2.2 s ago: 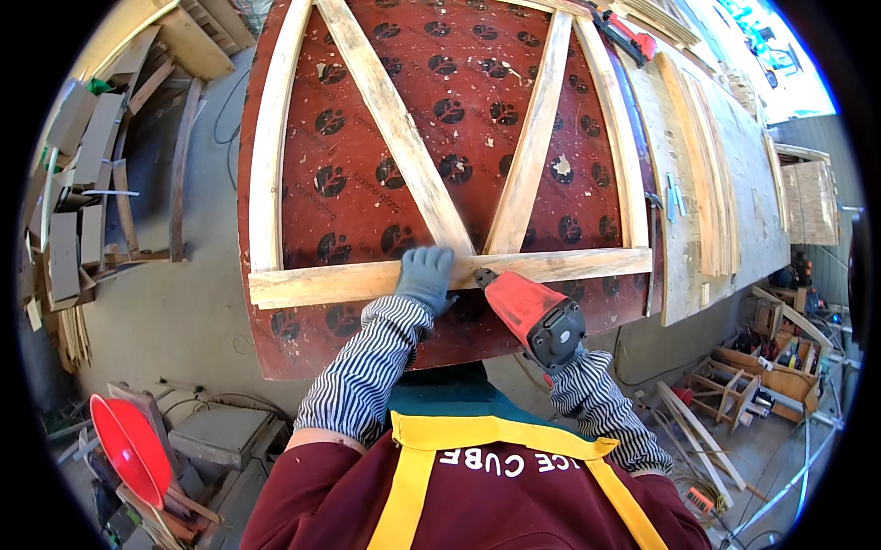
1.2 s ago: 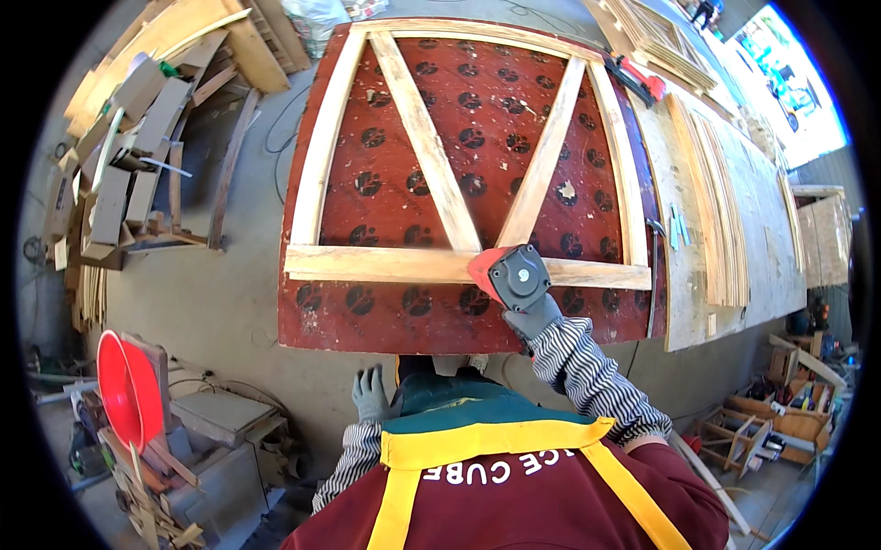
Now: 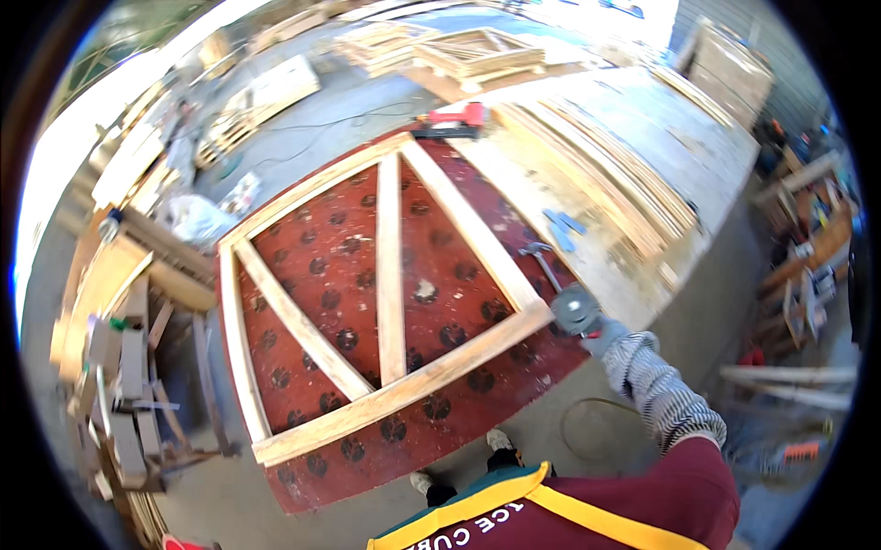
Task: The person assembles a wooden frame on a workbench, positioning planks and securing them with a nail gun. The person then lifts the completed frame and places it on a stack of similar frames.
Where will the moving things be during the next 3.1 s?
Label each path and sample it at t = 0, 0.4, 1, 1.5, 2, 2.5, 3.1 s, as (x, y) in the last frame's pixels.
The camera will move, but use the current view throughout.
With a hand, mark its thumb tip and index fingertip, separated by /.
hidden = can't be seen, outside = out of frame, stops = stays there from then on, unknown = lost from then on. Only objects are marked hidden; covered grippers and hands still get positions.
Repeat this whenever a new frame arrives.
red and black nail gun: (575, 312) (600, 274) (602, 296) stops
left hand: (381, 492)/(369, 485) (393, 534)/(381, 531) outside outside/(281, 547) (208, 475)/(209, 470) (184, 393)/(187, 390) (207, 268)/(215, 260)
right hand: (583, 344)/(585, 322) (612, 290)/(621, 272) (326, 443)/(307, 420) (291, 456)/(287, 429) (259, 427)/(267, 414) (215, 360)/(227, 348) (247, 313)/(264, 300)

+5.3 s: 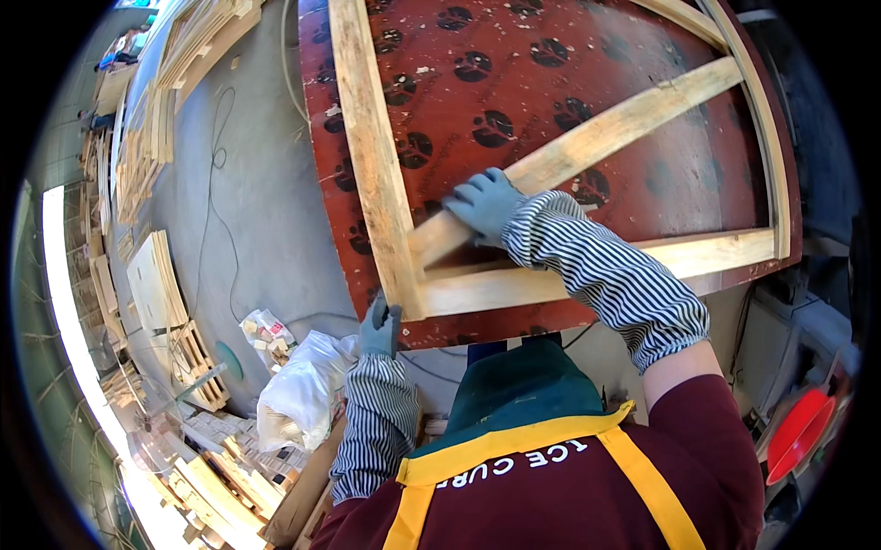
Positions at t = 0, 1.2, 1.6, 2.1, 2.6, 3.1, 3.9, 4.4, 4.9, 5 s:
wooden cross plank: (366, 124) (402, 118) (387, 120) (393, 128) (391, 131) (384, 121) (376, 118) (398, 97) (405, 127) (397, 125)
left hand: (395, 309)/(384, 294) (420, 263)/(416, 269) (407, 260)/(407, 264) (410, 272)/(397, 271) (404, 262)/(393, 270) (378, 238)/(419, 221) (378, 245)/(416, 236) (352, 127)/(369, 93) outside outside
right hand: (475, 242)/(448, 202) (451, 267)/(473, 261) (437, 260)/(445, 256) (440, 262)/(452, 262) (443, 270)/(449, 262) (439, 269)/(440, 254) (409, 271)/(440, 260) (414, 278)/(443, 261) (417, 308)/(454, 325) (398, 303)/(434, 325)

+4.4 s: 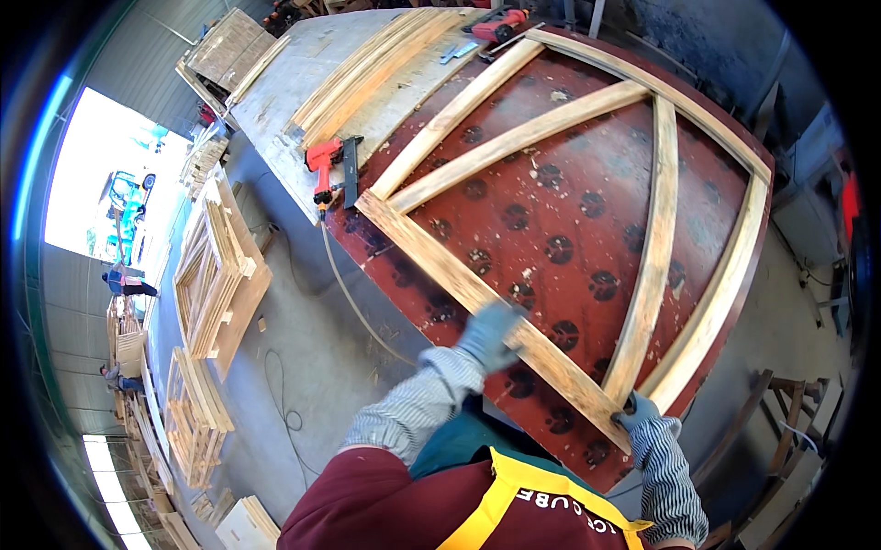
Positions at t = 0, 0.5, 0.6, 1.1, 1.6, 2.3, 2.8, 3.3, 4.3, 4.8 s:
red nail gun with air hose: (330, 168) (345, 170) (351, 171) (324, 177) (355, 248) (608, 540) (637, 490) stops
wooden cross plank: (489, 302) (508, 326) (504, 327) (521, 323) (521, 323) (521, 323) (516, 333) (517, 342) (519, 335) (533, 336)
left hand: (517, 344)/(518, 311) (337, 192)/(324, 192) (341, 190)/(332, 194) (319, 198)/(316, 206) (364, 287)/(353, 265) (582, 451)/(604, 428) (591, 401)/(600, 382) (590, 404)/(600, 387) (593, 416)/(607, 389) (576, 412)/(620, 389)
right hand: (613, 420)/(622, 395) (626, 437)/(654, 428) (615, 443)/(646, 436) (556, 471)/(584, 462) (365, 364)/(396, 311) (586, 523)/(606, 525) (598, 493)/(611, 487) (598, 492)/(606, 485) (605, 490)/(626, 482) (605, 483)/(621, 476)

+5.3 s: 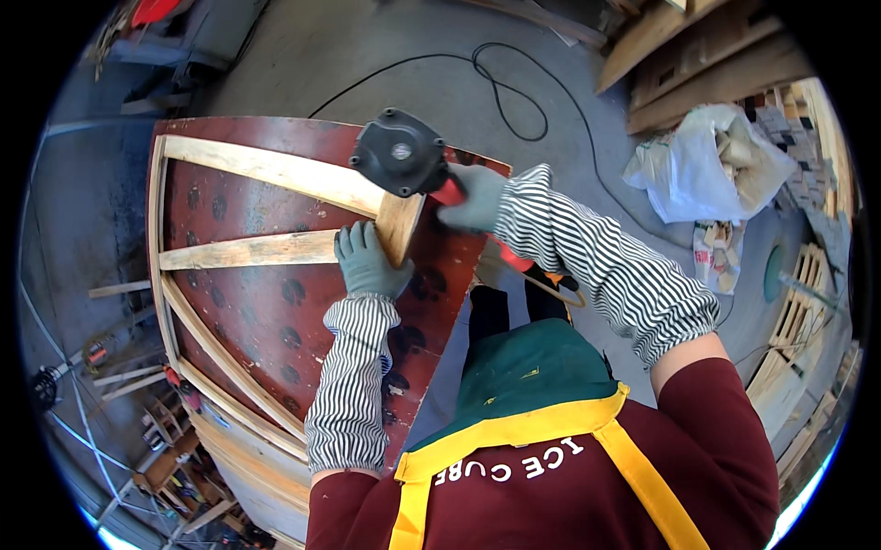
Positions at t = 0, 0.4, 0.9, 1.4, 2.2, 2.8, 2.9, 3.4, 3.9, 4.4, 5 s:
red nail gun with air hose: (420, 172) (404, 162) (430, 176) (445, 180) (452, 182) (474, 173) (471, 171) (455, 143) (318, 324) (301, 373) (295, 411)
wooden cross plank: (392, 254) (381, 241) (362, 338) (368, 335) (370, 335) (369, 354) (371, 358) (349, 395) (357, 397) (350, 422) (356, 418)
left hand: (403, 258)/(371, 221) (397, 259)/(364, 226) (409, 254)/(357, 228) (387, 269)/(348, 256) (416, 289)/(373, 257) (416, 276)/(383, 264) (421, 271)/(387, 255) (365, 414)/(346, 425) (356, 456)/(352, 453) (365, 457)/(355, 456) (364, 460)/(356, 458)
right hand: (443, 214)/(428, 176) (436, 210)/(416, 169) (451, 214)/(436, 181) (485, 210)/(471, 184) (494, 224)/(483, 205) (516, 198)/(503, 171) (510, 189)/(502, 170) (478, 143)/(477, 115) (370, 308)/(328, 271) (332, 354)/(295, 341) (378, 413)/(342, 402)

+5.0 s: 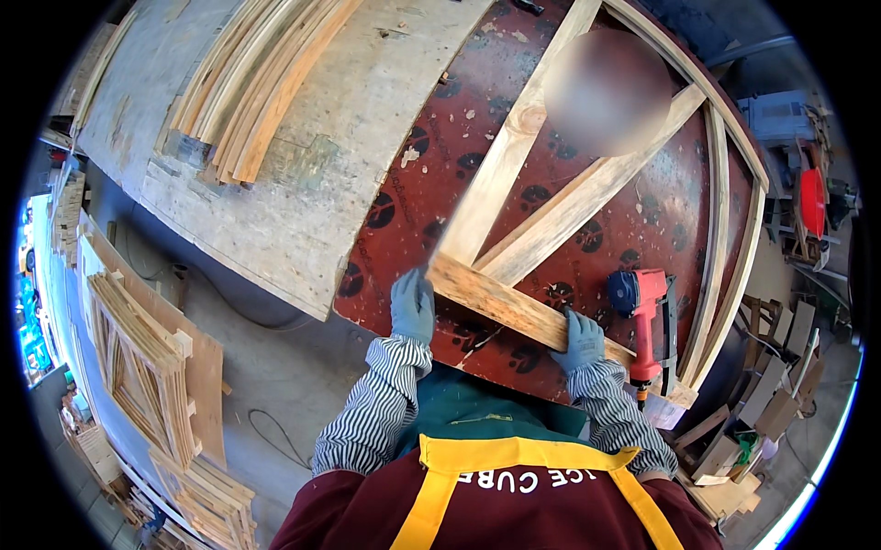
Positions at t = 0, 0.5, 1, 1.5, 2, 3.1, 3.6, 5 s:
wooden cross plank: (551, 327) (539, 322) (534, 321) (530, 320) (532, 317) (538, 310) (529, 316) (566, 333)
left hand: (423, 293)/(415, 270) (418, 294)/(413, 273) (414, 293)/(410, 273) (408, 293)/(407, 273) (411, 290)/(408, 269) (483, 290)/(482, 291) (449, 297)/(414, 274) (457, 266)/(418, 238)
right hand: (552, 353)/(569, 308) (525, 266)/(535, 267) (518, 265)/(523, 273) (516, 263)/(523, 272) (505, 265)/(514, 269) (507, 276)/(516, 259) (499, 282)/(510, 266) (621, 322)/(659, 297)

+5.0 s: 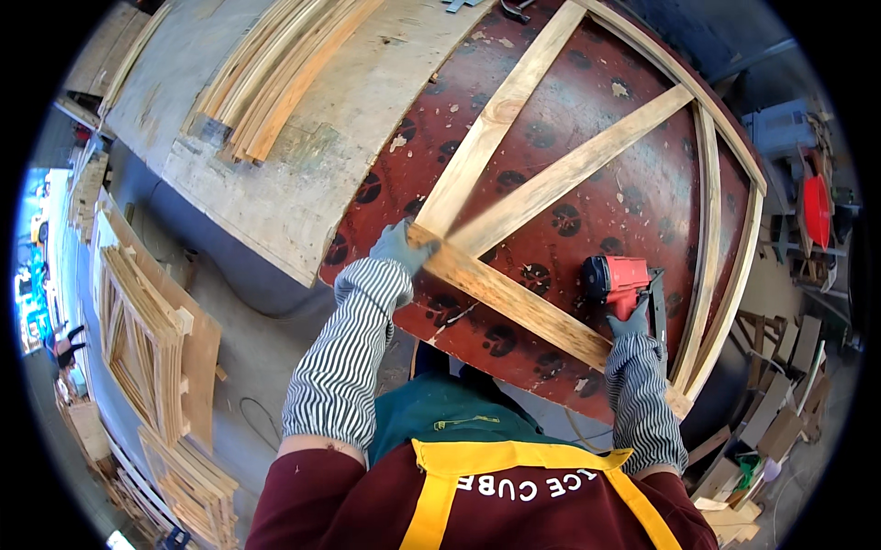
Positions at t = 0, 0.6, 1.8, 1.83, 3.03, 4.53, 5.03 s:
red nail gun with air hose: (624, 289) (515, 300) (484, 305) (486, 305) (579, 403) (724, 351) (723, 348)
wooden cross plank: (544, 318) (580, 340) (570, 338) (571, 338) (567, 329) (640, 373) (639, 375)
left hand: (437, 243)/(404, 218) (446, 243)/(412, 221) (443, 245)/(411, 222) (443, 246)/(411, 222) (423, 239)/(405, 221) (646, 406)/(661, 375) (644, 406)/(661, 377)
right hand: (607, 317)/(648, 294) (513, 342)/(520, 309) (478, 307)/(472, 274) (478, 307)/(472, 275) (550, 419)/(560, 403) (693, 369)/(716, 351) (693, 369)/(715, 351)

